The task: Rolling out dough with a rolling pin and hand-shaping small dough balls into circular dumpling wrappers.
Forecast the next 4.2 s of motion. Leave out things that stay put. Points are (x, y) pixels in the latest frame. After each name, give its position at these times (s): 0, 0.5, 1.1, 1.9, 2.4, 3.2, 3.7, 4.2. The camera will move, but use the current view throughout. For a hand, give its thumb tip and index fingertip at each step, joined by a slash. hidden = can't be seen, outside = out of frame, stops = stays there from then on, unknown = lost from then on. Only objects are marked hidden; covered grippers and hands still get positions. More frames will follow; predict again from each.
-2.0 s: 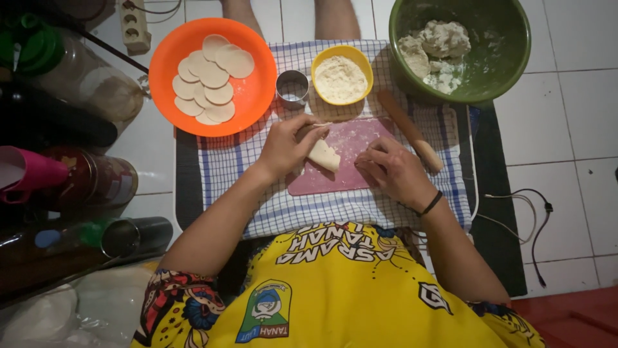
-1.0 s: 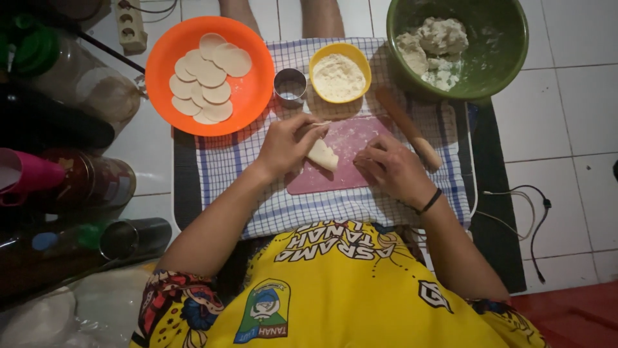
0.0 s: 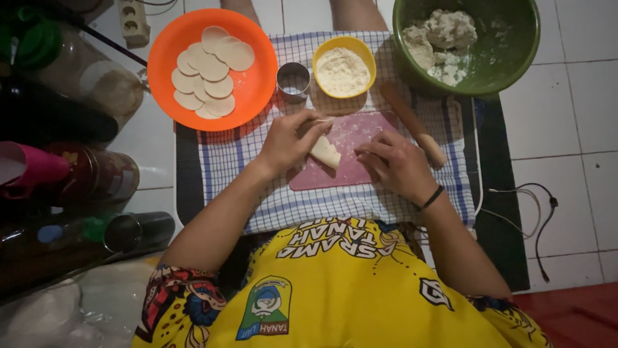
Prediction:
small piece of pale dough: (324, 151) (324, 151) (326, 146) (327, 139) (326, 135) (332, 132) (334, 140) (334, 149)
left hand: (330, 129)/(328, 124) (328, 129)/(327, 125) (334, 124)/(332, 118) (330, 114)/(329, 110) (323, 112)/(327, 113) (328, 105)/(336, 99) (332, 114)/(341, 113) (336, 124)/(346, 126)
right hand: (361, 158)/(358, 152) (363, 156)/(357, 154) (363, 152)/(365, 147) (359, 120)/(361, 137) (339, 126)/(343, 133) (334, 125)/(339, 121) (338, 128)/(335, 120) (337, 131)/(339, 114)

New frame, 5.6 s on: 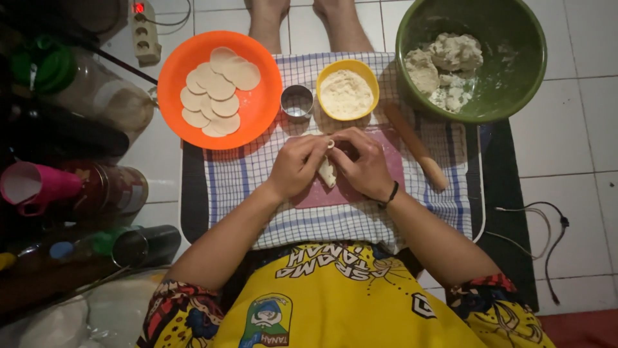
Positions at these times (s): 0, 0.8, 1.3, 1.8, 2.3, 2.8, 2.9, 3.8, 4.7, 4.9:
small piece of pale dough: (327, 168) (336, 155) (322, 156) (321, 155) (324, 157) (326, 162) (327, 162) (347, 158) hidden hidden
left hand: (325, 146)/(334, 144) (331, 154)/(329, 137) (321, 136)/(321, 128) (317, 135)/(319, 131) (311, 134)/(314, 129) (317, 147)/(319, 143) (325, 153)/(319, 147) (337, 155)/(343, 151) (191, 151)/(183, 167) (189, 153)/(185, 167)
right hand: (328, 149)/(328, 140) (341, 141)/(351, 139) (324, 159)/(324, 136) (329, 147)/(323, 142) (338, 136)/(325, 127) (331, 165)/(327, 149) (332, 166)/(328, 149) (372, 115)/(329, 137) (363, 154)/(347, 133) (360, 158)/(353, 167)

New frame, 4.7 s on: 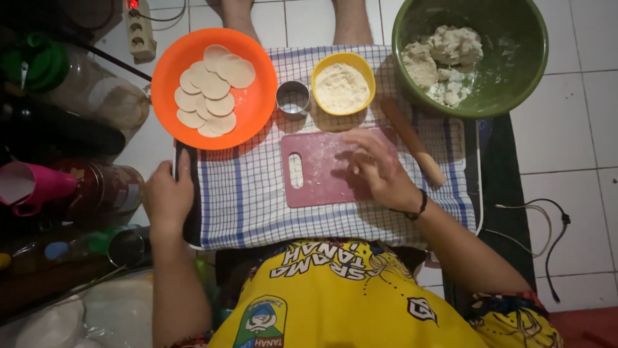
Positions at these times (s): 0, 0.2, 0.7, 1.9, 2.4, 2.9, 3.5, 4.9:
small piece of pale dough: hidden hidden hidden (342, 158) (336, 170) (319, 140) (312, 132) (330, 155)
left hand: (186, 156)/(179, 171) (185, 157)/(181, 171) (177, 161)/(178, 177) (350, 172)/(357, 159) (343, 172)/(349, 159) (331, 149)/(326, 139) (321, 135)/(323, 120) (333, 164)/(338, 143)
right hand: (359, 157)/(342, 136) (356, 161)/(350, 171) (344, 175)/(337, 158) (363, 143)/(349, 117) (344, 158)/(329, 124) (341, 110)/(327, 87) (339, 170)/(336, 165) (341, 143)/(344, 142)

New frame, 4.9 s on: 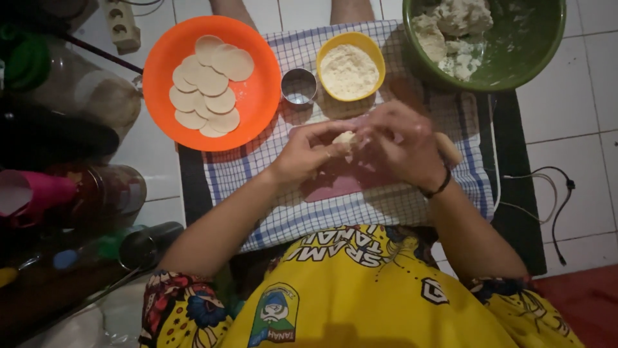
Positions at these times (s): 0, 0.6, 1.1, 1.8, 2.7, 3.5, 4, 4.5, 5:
small piece of pale dough: (344, 141) (329, 126) (334, 125) (344, 135) (334, 141) stops
left hand: (348, 151)/(352, 128) (337, 128)/(340, 114) (340, 125)/(345, 111) (339, 127)/(346, 119) (344, 148)/(342, 127) (343, 141)/(344, 118) (343, 139)/(343, 110) stops
right hand: (356, 128)/(360, 127) (366, 138)/(366, 131) (364, 138)/(370, 133) (347, 135)/(347, 135) (361, 108)/(369, 92) (357, 86)/(336, 63) (343, 92)/(336, 75) (349, 93)/(338, 78) (345, 96)/(341, 92)

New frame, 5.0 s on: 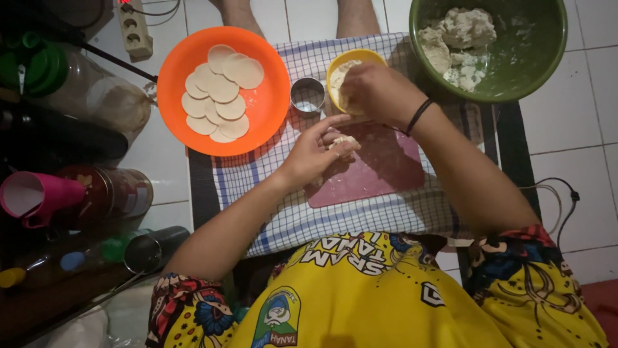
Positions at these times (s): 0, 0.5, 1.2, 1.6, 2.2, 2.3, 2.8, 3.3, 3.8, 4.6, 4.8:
small piece of pale dough: (344, 143) (343, 141) (337, 141) (337, 141) (335, 134) (335, 133) (335, 135) (337, 138) stops
left hand: (349, 146)/(350, 119) (347, 144)/(352, 118) (343, 135)/(346, 115) (341, 137)/(344, 118) (334, 127)/(338, 113) (334, 126)/(339, 113) (335, 128)/(339, 114) (342, 133)/(341, 117) (342, 132)/(339, 114) (344, 135)/(341, 116) (344, 137)/(342, 118)
right hand: (353, 104)/(349, 99) (363, 96)/(348, 78) (379, 163)/(371, 162) (381, 157)/(365, 158) (336, 225)/(334, 171) (335, 200)/(347, 153) (326, 202)/(343, 148) (333, 220)/(344, 162) (355, 225)/(358, 173) (356, 238)/(361, 180) (350, 196)/(360, 151)

